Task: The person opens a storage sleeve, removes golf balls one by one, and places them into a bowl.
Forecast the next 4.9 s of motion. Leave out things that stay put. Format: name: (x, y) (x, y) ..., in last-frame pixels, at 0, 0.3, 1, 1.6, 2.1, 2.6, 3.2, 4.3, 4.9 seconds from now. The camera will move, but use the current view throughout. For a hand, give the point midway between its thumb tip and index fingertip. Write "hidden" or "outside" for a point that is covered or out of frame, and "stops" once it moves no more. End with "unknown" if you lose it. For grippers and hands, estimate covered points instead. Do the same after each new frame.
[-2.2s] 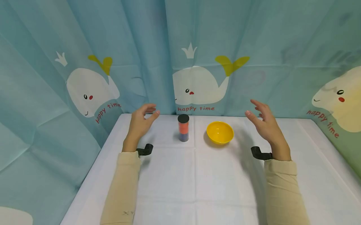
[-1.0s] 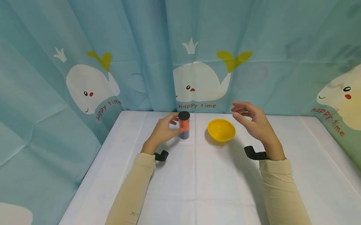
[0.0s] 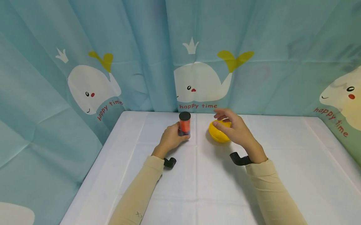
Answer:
clear plastic storage tube: (185, 126) (185, 126) (194, 127) (198, 128) (198, 125) (198, 124) (197, 124) (195, 126) (195, 127)
black round tube cap: (185, 116) (185, 116) (202, 118) (209, 120) (213, 117) (215, 117) (214, 118) (212, 120) (211, 120)
orange golf ball: (185, 123) (185, 124) (198, 124) (203, 124) (206, 120) (207, 119) (206, 120) (204, 122) (204, 123)
orange golf ball: (185, 129) (185, 129) (193, 128) (197, 129) (198, 125) (199, 124) (196, 124) (195, 126) (194, 127)
dark blue golf ball: (186, 134) (186, 134) (188, 132) (190, 132) (190, 129) (190, 127) (188, 127) (186, 129) (185, 130)
left hand: (186, 132) (187, 132) (195, 130) (197, 132) (198, 128) (197, 127) (195, 127) (193, 130) (193, 131)
right hand: (214, 118) (212, 119) (208, 117) (206, 121) (211, 118) (213, 117) (212, 119) (210, 120) (210, 121)

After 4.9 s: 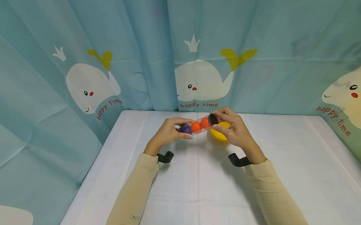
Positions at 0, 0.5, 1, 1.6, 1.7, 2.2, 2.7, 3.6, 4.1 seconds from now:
clear plastic storage tube: (196, 126) (195, 128) (195, 129) (192, 128) (191, 126) (183, 121) (179, 117) stops
black round tube cap: (213, 120) (212, 122) (212, 123) (213, 119) (213, 118) (206, 122) (197, 129) (191, 139) (192, 142)
orange golf ball: (205, 122) (204, 124) (204, 125) (202, 123) (201, 122) (192, 116) (187, 111) stops
orange golf ball: (196, 127) (195, 128) (194, 130) (192, 128) (191, 127) (183, 122) (178, 118) stops
dark blue golf ball: (186, 130) (185, 131) (185, 132) (183, 131) (182, 130) (174, 126) (170, 123) stops
left hand: (194, 131) (193, 131) (192, 132) (190, 131) (189, 130) (181, 126) (176, 122) stops
right hand: (211, 120) (211, 122) (210, 123) (212, 120) (212, 119) (206, 123) (196, 131) (190, 141) (191, 145)

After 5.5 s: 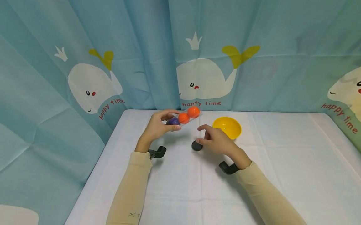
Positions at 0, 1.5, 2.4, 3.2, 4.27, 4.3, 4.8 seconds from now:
clear plastic storage tube: (184, 117) (196, 119) stops
orange golf ball: (193, 112) (206, 116) (208, 119) (209, 119) (207, 120) (207, 120) (214, 121)
orange golf ball: (183, 118) (195, 120) (197, 121) (196, 120) (196, 120) (196, 120) (202, 120)
dark blue golf ball: (174, 122) (185, 123) (186, 122) (184, 120) (184, 121) (184, 121) (190, 120)
left hand: (181, 120) (189, 123) stops
right hand: (197, 136) (220, 119) (221, 119) (215, 122) stops

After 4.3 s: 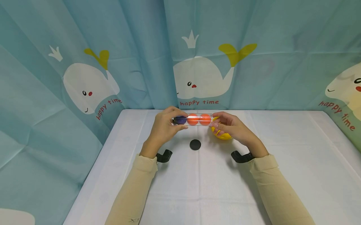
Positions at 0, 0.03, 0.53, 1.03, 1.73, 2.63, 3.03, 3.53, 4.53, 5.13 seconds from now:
orange golf ball: (205, 119) (205, 119) (211, 120) (213, 120) (216, 118) (225, 114) (229, 113) (230, 114) (231, 117) (228, 121)
orange golf ball: (193, 119) (193, 119) (199, 120) (200, 119) (200, 117) stops
dark blue golf ball: (181, 120) (181, 120) (188, 120) (188, 119) (187, 118) stops
right hand: (212, 121) (212, 121) (211, 122) (212, 121) (216, 119) (224, 115) (229, 114) (231, 115) (231, 118) (229, 121)

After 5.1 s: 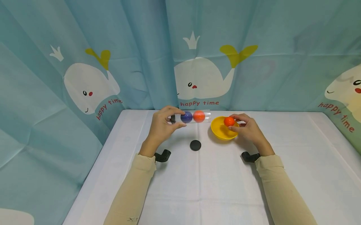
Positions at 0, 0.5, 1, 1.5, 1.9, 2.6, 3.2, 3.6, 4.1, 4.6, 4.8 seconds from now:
orange golf ball: (229, 122) (229, 123) (223, 134) stops
orange golf ball: (199, 116) (199, 116) (199, 116) (199, 116) (200, 117) (200, 118) (202, 119) (210, 120) (212, 119) (216, 118) (217, 118)
dark blue golf ball: (187, 117) (187, 117) (187, 117) (187, 117) (187, 118) (188, 118) (190, 119) (198, 119) stops
right hand: (229, 122) (229, 123) (230, 123) (232, 121) (230, 119) (217, 121) (212, 122) (212, 122) (212, 121) stops

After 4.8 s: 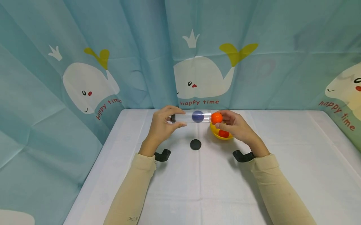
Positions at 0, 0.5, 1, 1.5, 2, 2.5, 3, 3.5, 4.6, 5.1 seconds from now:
orange golf ball: (217, 117) (219, 118) (222, 117) (226, 115) (227, 115) (228, 118) (228, 120) (228, 124) (229, 130) (229, 130)
right hand: (215, 120) (218, 120) (220, 119) (225, 116) (226, 116) (228, 118) (228, 121) (229, 122) (231, 119) (230, 116)

